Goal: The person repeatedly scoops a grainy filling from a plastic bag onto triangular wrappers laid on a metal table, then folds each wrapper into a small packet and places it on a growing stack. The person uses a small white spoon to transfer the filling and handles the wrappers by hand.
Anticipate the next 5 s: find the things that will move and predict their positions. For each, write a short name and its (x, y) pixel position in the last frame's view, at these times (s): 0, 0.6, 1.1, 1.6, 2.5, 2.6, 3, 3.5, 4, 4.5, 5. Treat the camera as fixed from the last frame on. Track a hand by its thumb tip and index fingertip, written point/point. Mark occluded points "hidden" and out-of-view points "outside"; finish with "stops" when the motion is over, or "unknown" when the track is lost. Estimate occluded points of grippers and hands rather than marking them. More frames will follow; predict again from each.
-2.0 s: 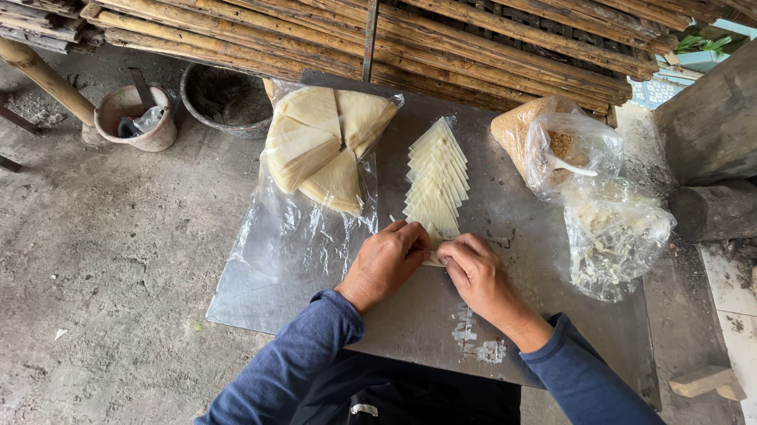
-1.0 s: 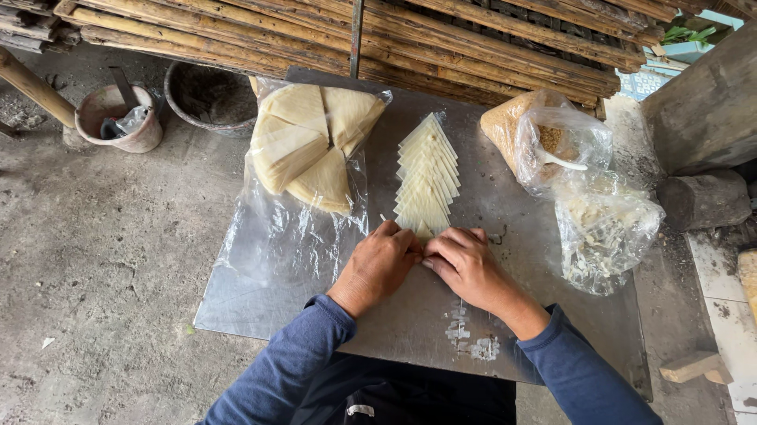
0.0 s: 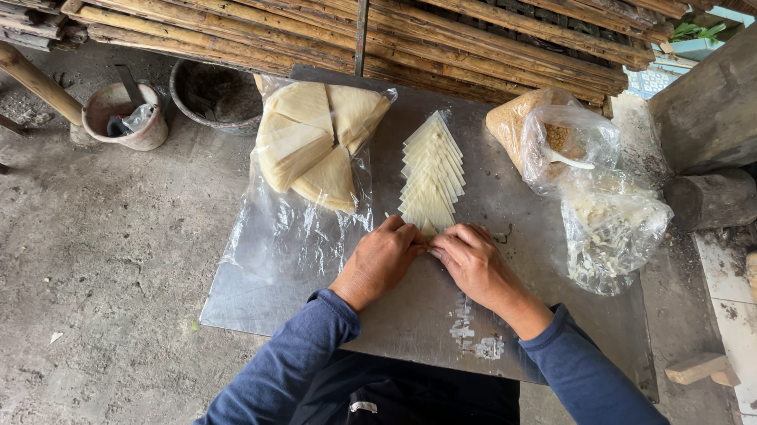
pale triangular wrapper: (427, 240) (429, 243) (430, 240) (431, 238) (432, 257) (431, 253) (431, 242) (438, 247) (442, 248) (438, 252) (447, 295)
left hand: (424, 249)/(417, 241) (423, 247)/(418, 242) (425, 241)/(421, 233) (424, 240)/(419, 230) (425, 263)/(425, 248) (425, 260)/(430, 243) (419, 248)/(423, 232) (424, 249)/(424, 240) (429, 252)/(428, 243) (425, 245)/(427, 247) (411, 219)/(408, 207)
right hand: (435, 252)/(435, 243) (437, 251)/(435, 242) (440, 250)/(440, 240) (446, 245)/(442, 235) (436, 274)/(438, 255) (431, 276)/(436, 248) (428, 270)/(434, 230) (433, 257)/(436, 238) (436, 257)/(442, 238) (437, 261)/(442, 243) (469, 302)/(456, 291)

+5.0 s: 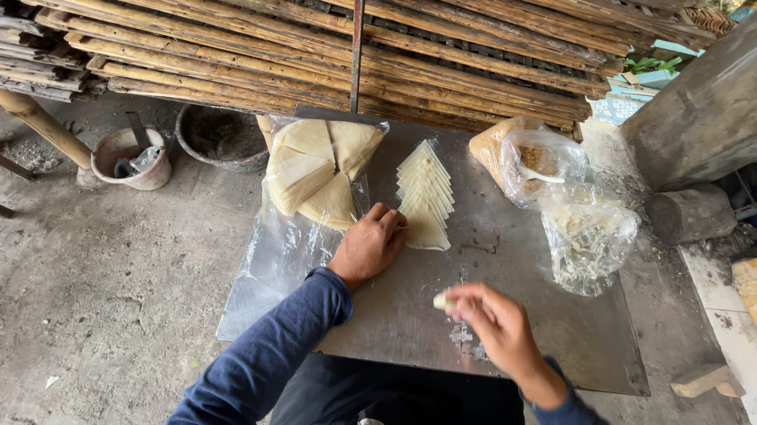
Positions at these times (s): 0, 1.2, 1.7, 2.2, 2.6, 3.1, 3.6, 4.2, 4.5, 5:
pale triangular wrapper: (426, 233) (429, 228) (423, 214) (429, 221) (433, 257) (435, 271) (435, 272) (432, 273) stops
small white spoon: (542, 177) (542, 177) (542, 177) (542, 177) (542, 177) (537, 172) (536, 169) (568, 166) (551, 202) (445, 270)
left hand: (405, 234)/(402, 224) (412, 229)/(407, 218) (410, 225)/(407, 214) (411, 228)/(414, 225) (419, 256)/(414, 247) (414, 273)/(415, 256) (414, 273)/(414, 259) (412, 275)/(410, 262) (409, 276)/(409, 262) (405, 273)/(407, 259)
right hand: (463, 307)/(450, 298) outside (415, 240)/(425, 230) (469, 221)/(471, 212) (425, 294)/(422, 276) (547, 180)/(550, 166) (549, 176)/(550, 168) (593, 175)/(584, 169) (583, 217)/(576, 209) (478, 276)/(472, 268)

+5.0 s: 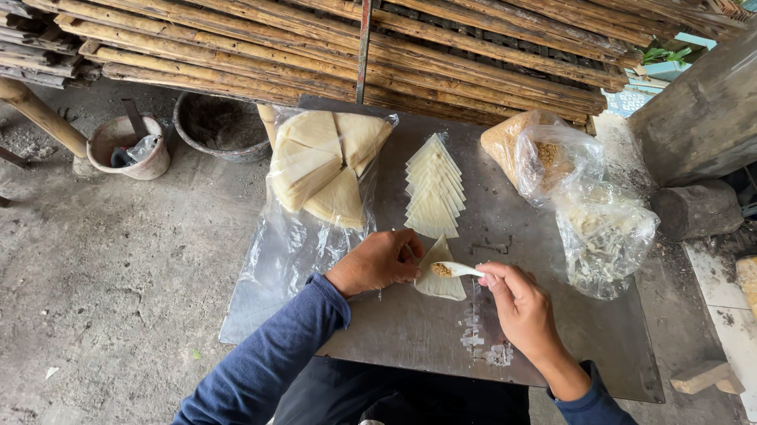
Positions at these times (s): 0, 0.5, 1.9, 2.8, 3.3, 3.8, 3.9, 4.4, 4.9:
small white spoon: (457, 270) (453, 276) (553, 178) stops
left hand: (415, 273)/(417, 258) (413, 273)/(416, 259) (421, 276)/(426, 264) (424, 279)/(426, 265) (426, 280)/(427, 266) (428, 282)/(430, 268) (427, 284)/(431, 274) (430, 292)/(433, 280) (432, 288)/(433, 277)
right hand: (490, 277)/(484, 268) (482, 293)/(477, 280) (479, 287)/(476, 267) (460, 298)/(458, 291) (455, 289)/(451, 280) (443, 292)/(445, 278) (444, 291)/(446, 280) (442, 305)/(441, 287) (442, 303)/(443, 282)

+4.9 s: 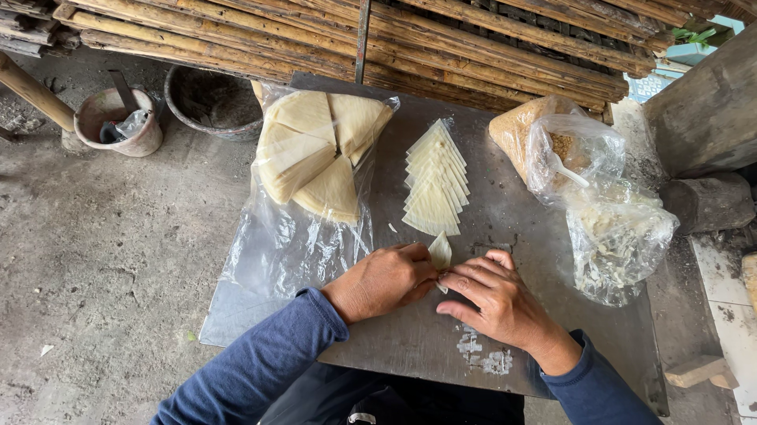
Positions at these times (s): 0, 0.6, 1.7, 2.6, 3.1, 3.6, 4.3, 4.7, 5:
pale triangular wrapper: (440, 263) (441, 258) (442, 252) (438, 251) (438, 250) (438, 250) (439, 248) stops
left hand: (433, 289)/(434, 277) (431, 274)/(436, 266) (434, 277)/(434, 265) (430, 262)/(427, 253) (433, 261)/(427, 250) (432, 251)/(428, 241) (426, 247)/(428, 237) (437, 251)/(433, 240) (438, 252)/(432, 240)
right hand: (443, 304)/(445, 282) (450, 274)/(450, 266) (441, 280)/(444, 270) (440, 274)/(442, 258) (443, 266)/(442, 252) (442, 261)/(443, 249) (445, 258)/(449, 248) (453, 255)/(451, 246) (465, 248)/(448, 236)

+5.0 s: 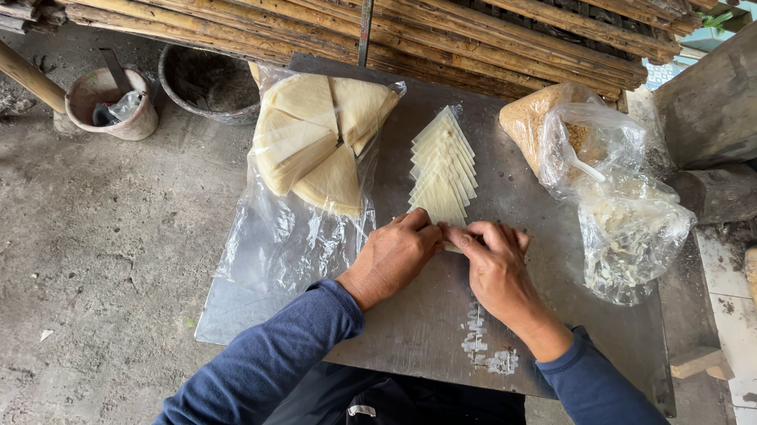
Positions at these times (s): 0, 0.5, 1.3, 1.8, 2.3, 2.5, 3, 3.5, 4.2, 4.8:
pale triangular wrapper: (448, 244) (450, 246) (444, 245) (443, 239) (443, 244) (442, 252) (449, 244) (503, 255) hidden hidden
left hand: (441, 249)/(435, 236) (439, 248)/(434, 237) (437, 248)/(433, 238) (439, 242)/(435, 231) (434, 247)/(432, 237) (433, 250)/(433, 239) (431, 246)/(436, 232) (432, 233)/(430, 217) (424, 213)/(417, 202) (422, 214)/(414, 204)
right hand: (469, 245)/(451, 231) (489, 240)/(469, 231) (450, 258)/(453, 246) (449, 247)/(448, 237) (447, 253)/(450, 244) (448, 269)/(448, 253) (448, 261)/(453, 230) (519, 271)/(520, 258) (427, 340)/(429, 327) (466, 421)/(449, 394)

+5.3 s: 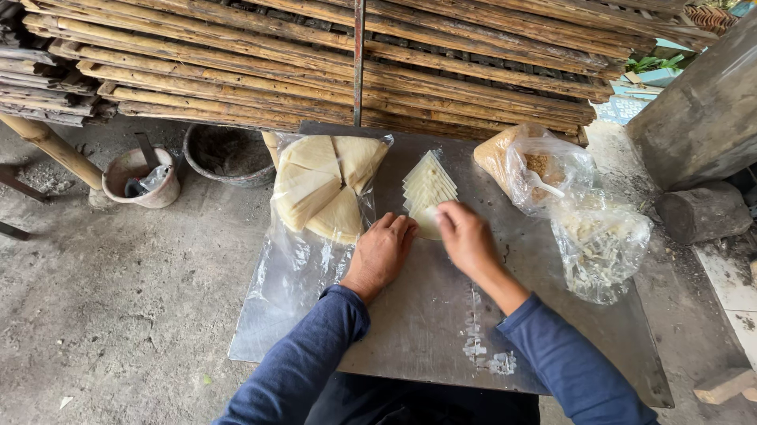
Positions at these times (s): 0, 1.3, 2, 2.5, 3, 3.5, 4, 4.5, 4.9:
pale triangular wrapper: (427, 222) (431, 292) (429, 291) (479, 248) (437, 290) stops
small white spoon: (545, 187) (545, 187) (545, 187) (545, 187) (545, 187) (542, 178) (539, 176) (575, 181) (477, 269)
left hand: (414, 231)/(411, 225) (438, 301)/(432, 284) (413, 287)/(417, 279) (469, 259)/(477, 252) (423, 305)/(421, 283) (419, 300)/(414, 283) (417, 297)/(416, 283) stops
right hand: (439, 216)/(440, 210) (467, 274)/(457, 254) (749, 370)/outside (720, 392)/(720, 390) (678, 320)/(680, 315) (548, 183)/(552, 172) (553, 187)/(553, 176) (606, 195)/(601, 188) (509, 278)/(502, 270)

